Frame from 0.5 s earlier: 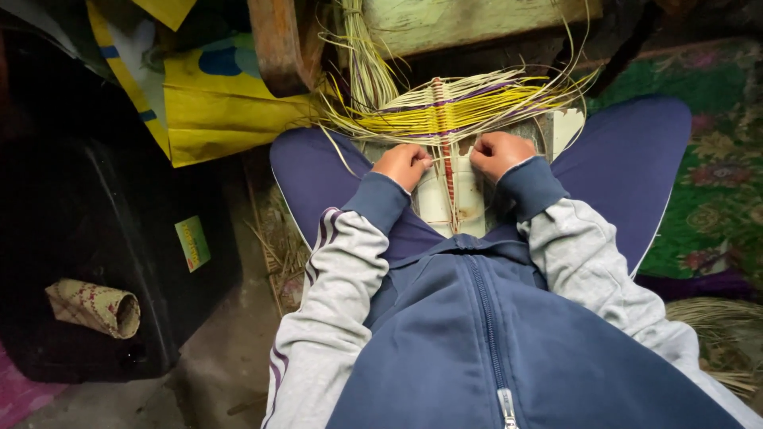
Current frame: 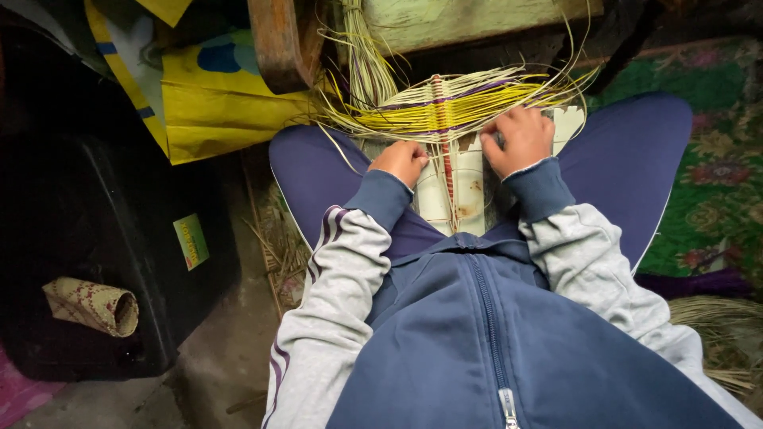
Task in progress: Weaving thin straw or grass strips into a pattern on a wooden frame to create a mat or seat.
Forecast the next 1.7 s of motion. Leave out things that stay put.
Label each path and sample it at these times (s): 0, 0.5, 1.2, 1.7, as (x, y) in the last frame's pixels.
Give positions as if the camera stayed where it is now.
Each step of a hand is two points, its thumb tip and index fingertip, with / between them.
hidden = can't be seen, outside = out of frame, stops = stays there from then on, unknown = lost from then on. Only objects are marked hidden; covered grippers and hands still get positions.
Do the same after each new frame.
left hand: (425, 162)/(422, 163) (423, 151)/(425, 150) (438, 152)/(438, 158) (435, 163)/(440, 168)
right hand: (482, 140)/(491, 134) (472, 150)/(474, 134) (451, 150)/(455, 152) (457, 162)/(459, 164)

